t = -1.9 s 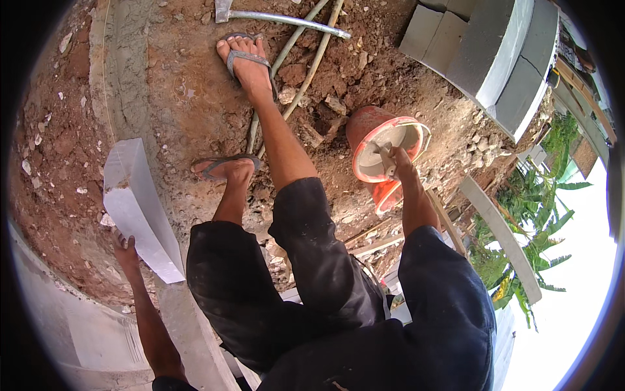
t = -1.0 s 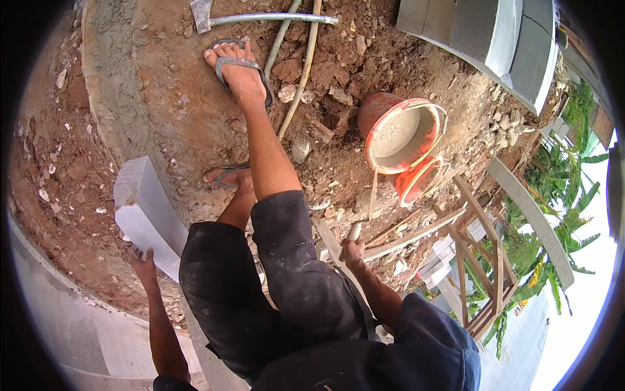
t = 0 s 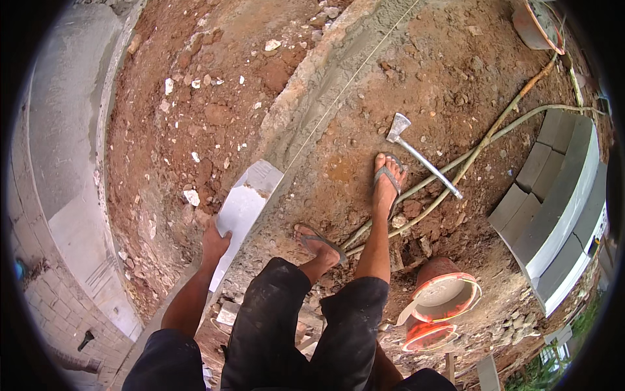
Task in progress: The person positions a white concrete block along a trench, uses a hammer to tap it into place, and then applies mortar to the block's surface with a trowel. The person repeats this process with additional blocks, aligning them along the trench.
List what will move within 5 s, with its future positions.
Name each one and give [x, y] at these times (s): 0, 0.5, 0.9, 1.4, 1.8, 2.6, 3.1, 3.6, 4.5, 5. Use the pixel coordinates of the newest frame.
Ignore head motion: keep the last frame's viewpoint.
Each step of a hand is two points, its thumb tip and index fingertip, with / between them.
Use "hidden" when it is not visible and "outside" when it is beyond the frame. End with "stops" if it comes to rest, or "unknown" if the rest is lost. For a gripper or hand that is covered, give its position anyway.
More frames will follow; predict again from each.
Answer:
wooden-handled trowel: [401, 318] [496, 303] [287, 115] [200, 147] [222, 147] [197, 126] [207, 128] stops
white concrete block: [241, 215] [232, 241] [232, 240] [232, 243] [234, 244] [232, 246] [231, 243] [227, 237] stops
small white stone: [195, 156] [195, 156] [195, 156] [195, 156] [195, 156] [195, 156] [198, 151] [253, 158] [251, 167] [245, 170]
left hand: [228, 235]/[214, 218] [252, 235]/[233, 218] [259, 227]/[238, 212] [254, 223]/[236, 210] [253, 220]/[235, 207] [251, 224]/[240, 218] [248, 235]/[240, 227] stops
right hand: [388, 313]/[393, 316] [465, 316]/[483, 305] [344, 143]/[350, 118] [240, 151]/[246, 141] [265, 160]/[271, 149] [223, 119]/[214, 110] [206, 140]/[201, 140] [266, 152]/[274, 142] [272, 155]/[278, 145] [273, 159]/[280, 145]

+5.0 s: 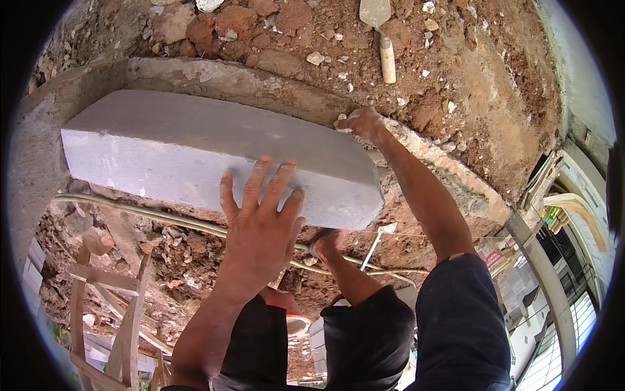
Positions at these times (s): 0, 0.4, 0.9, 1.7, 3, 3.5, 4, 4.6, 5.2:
white concrete block: [227, 156] [230, 160] [217, 159] [167, 149] [216, 158] [215, 154] [213, 154] [211, 155] [209, 160]
flat brown stone: hidden hidden [260, 0] outside [309, 113] [303, 108] [299, 107] [299, 109] [301, 115]
left hand: [295, 223]/[297, 196] [295, 223]/[296, 194] [310, 227]/[309, 198] [326, 285]/[326, 261] [321, 247]/[322, 211] [322, 241]/[320, 209] unknown
right hand: [336, 127]/[348, 124] [339, 121]/[352, 118] [375, 106]/[381, 109] outside [338, 115]/[321, 104] [323, 111]/[309, 101] [325, 117]/[312, 102] [316, 114]/[306, 104] [318, 116]/[315, 106]

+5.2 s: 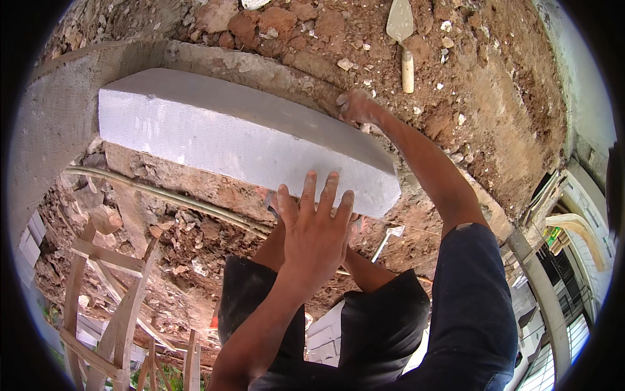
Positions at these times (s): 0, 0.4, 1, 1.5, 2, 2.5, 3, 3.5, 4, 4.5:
wooden-handled trowel: [402, 39] [402, 39] [402, 39] [402, 39] [402, 39] [402, 39] [402, 39] [402, 39] [421, 57] [472, 290]
white concrete block: [252, 137] [254, 137] [282, 152] stops
left hand: [347, 224]/[347, 194] [348, 224]/[345, 195] [354, 242]/[351, 218] [346, 265]/[344, 261] [310, 266]/[304, 262] [359, 279]/[362, 264] [331, 327]/[322, 313] [301, 339]/[291, 322] [293, 328]/[288, 310] [297, 317]/[292, 302]
right hand: [341, 117]/[339, 108] [343, 119]/[348, 117] [354, 105]/[362, 109] [427, 136]/[428, 131] [428, 181]/[427, 172] [432, 212]/[433, 208] [451, 226]/[450, 223] [406, 84]/[416, 81] [415, 85]/[425, 82] [445, 311]/[451, 304]

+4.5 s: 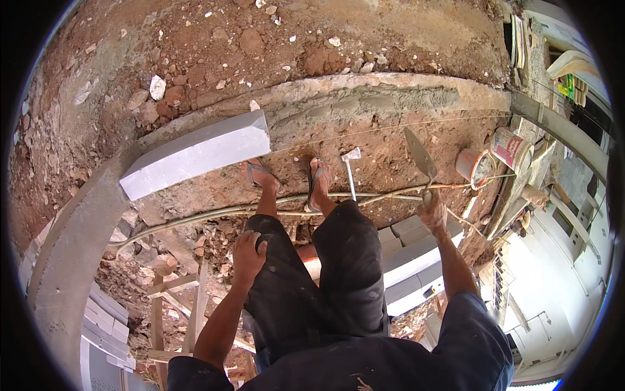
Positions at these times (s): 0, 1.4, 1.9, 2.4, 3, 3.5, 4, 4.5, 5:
wooden-handled trowel: [424, 164] [470, 137] [324, 189] [200, 176] [170, 170] [174, 165] [200, 166] [216, 168] [229, 162]
left hand: [264, 243]/[257, 234] [361, 189]/[355, 188] [348, 181]/[340, 180] [278, 179]/[266, 187] stops
right hand: [422, 198]/[428, 190] [487, 154]/[491, 145] [347, 166]/[336, 153] [215, 170]/[207, 163] [182, 163]/[175, 155] [193, 164]/[185, 155] [218, 160]/[211, 151] [237, 160]/[227, 151] [248, 156]/[237, 145]

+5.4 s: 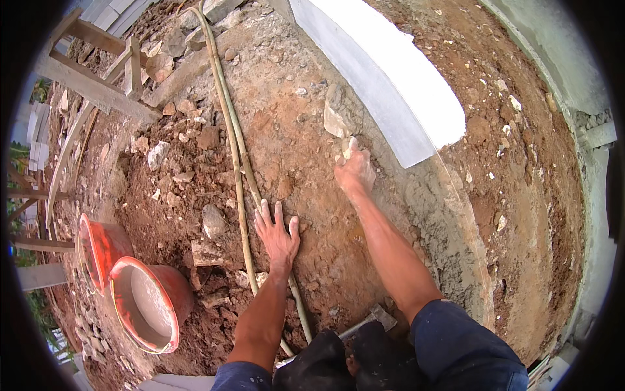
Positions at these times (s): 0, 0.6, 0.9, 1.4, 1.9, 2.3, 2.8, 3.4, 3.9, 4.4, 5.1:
wooden-handled trowel: [340, 122] [351, 144] [362, 165] [389, 214] [488, 277] [463, 207] [417, 251] [419, 224] [401, 226] [438, 274] [437, 300]
left hand: [295, 218]/[277, 203] [292, 218]/[276, 203] [291, 217]/[275, 202] [287, 214]/[271, 200] [281, 222]/[271, 207] [299, 283]/[295, 271] [257, 334]/[252, 324] [271, 361]/[266, 351] [313, 340]/[310, 329] [334, 301]/[341, 288] [238, 284]/[239, 268]
right hand: [340, 160]/[353, 143] [352, 179]/[367, 161] [361, 201]/[376, 184] [386, 255]/[400, 236] [501, 326]/[515, 289] [471, 245]/[482, 226] [409, 292]/[419, 273] [410, 253]/[415, 248] [395, 260]/[403, 250] [427, 303]/[434, 292] [427, 329]/[434, 319]

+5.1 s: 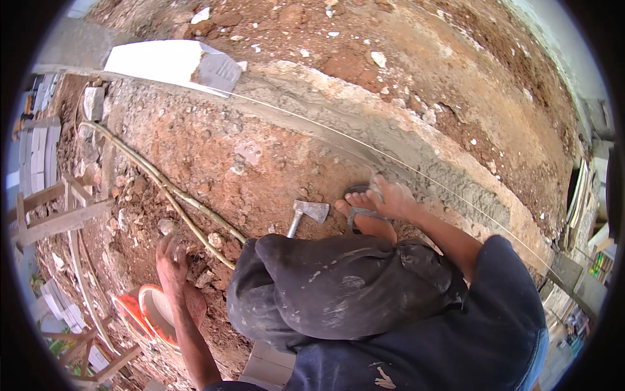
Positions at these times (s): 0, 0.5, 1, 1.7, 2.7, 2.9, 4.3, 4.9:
wooden-handled trowel: [361, 163] [423, 190] [446, 209] [443, 168] [364, 163] [499, 178] [332, 346] [342, 330]
left hand: [182, 248]/[177, 237] [180, 202]/[177, 191] [167, 239]/[162, 227] [207, 228]/[202, 218] [276, 343]/[287, 349] outside/[301, 390] outside outside
right hand: [372, 194]/[380, 182] [422, 210]/[429, 201] [454, 227]/[459, 215] [450, 202]/[459, 203] [416, 206]/[426, 178] [505, 197]/[505, 187] outside/[371, 371] [387, 383]/[390, 359]

